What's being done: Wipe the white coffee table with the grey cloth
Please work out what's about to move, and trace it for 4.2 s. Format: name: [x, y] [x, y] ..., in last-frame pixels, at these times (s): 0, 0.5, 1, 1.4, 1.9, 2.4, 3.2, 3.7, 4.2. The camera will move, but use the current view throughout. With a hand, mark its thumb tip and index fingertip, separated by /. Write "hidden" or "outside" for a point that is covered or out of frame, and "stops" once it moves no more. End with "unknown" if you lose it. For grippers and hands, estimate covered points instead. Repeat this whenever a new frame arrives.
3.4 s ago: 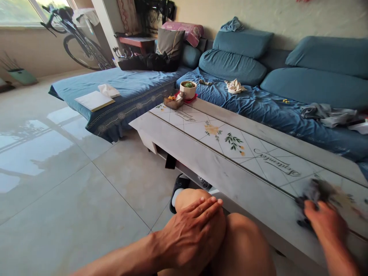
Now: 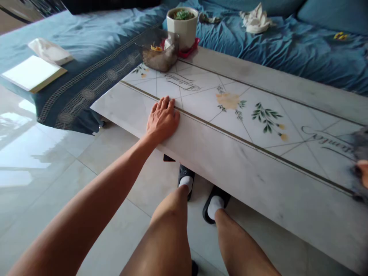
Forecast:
grey cloth: hidden [310, 172] [323, 140] [352, 201] [279, 144] outside outside outside [274, 153]

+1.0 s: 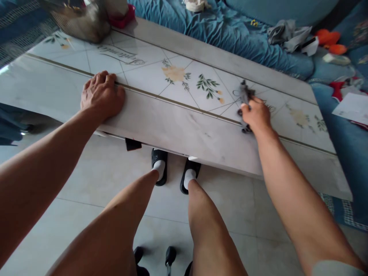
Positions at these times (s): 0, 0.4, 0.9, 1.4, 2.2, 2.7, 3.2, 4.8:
grey cloth: [246, 100] [263, 136] [219, 107] [271, 114] [291, 130] [277, 150] [215, 114] [249, 143]
right hand: [240, 105]/[245, 102] [265, 143]/[260, 141] [217, 111]/[217, 107] [268, 119]/[261, 122] [286, 134]/[282, 137] [270, 155]/[258, 149] [217, 122]/[215, 118] [255, 151]/[252, 140]

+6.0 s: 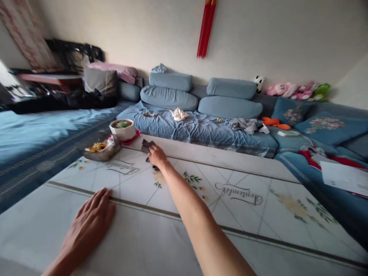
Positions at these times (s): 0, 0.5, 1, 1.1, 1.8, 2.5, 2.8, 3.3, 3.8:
grey cloth: [149, 149] [250, 221] [185, 204] [158, 217] [190, 183] [146, 142] [136, 160] [271, 238] [242, 246]
left hand: [111, 208]/[109, 188] [111, 202]/[111, 189] [110, 202]/[110, 189] [110, 202]/[110, 189] [110, 203]/[112, 190] [112, 204]/[115, 189] [114, 204]/[116, 189] [69, 251]/[95, 229] unknown
right hand: [149, 153]/[150, 149] [262, 240]/[249, 225] [192, 219]/[187, 210] [171, 225]/[167, 211] [193, 193]/[191, 186] [146, 146]/[146, 143] [136, 167]/[137, 161] [275, 255]/[260, 238] [253, 267]/[243, 247]

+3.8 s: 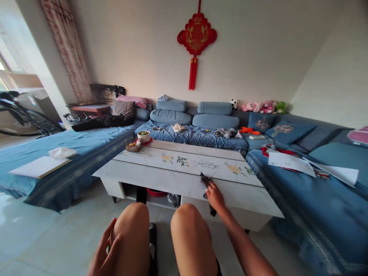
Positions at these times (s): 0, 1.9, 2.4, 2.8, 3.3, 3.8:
grey cloth: [206, 184] [227, 180] [248, 189] [232, 182] [254, 181] hidden
right hand: [209, 190]/[207, 186] [226, 186]/[224, 182] [247, 194]/[246, 189] [235, 189]/[234, 185] [254, 182]/[255, 181] unknown

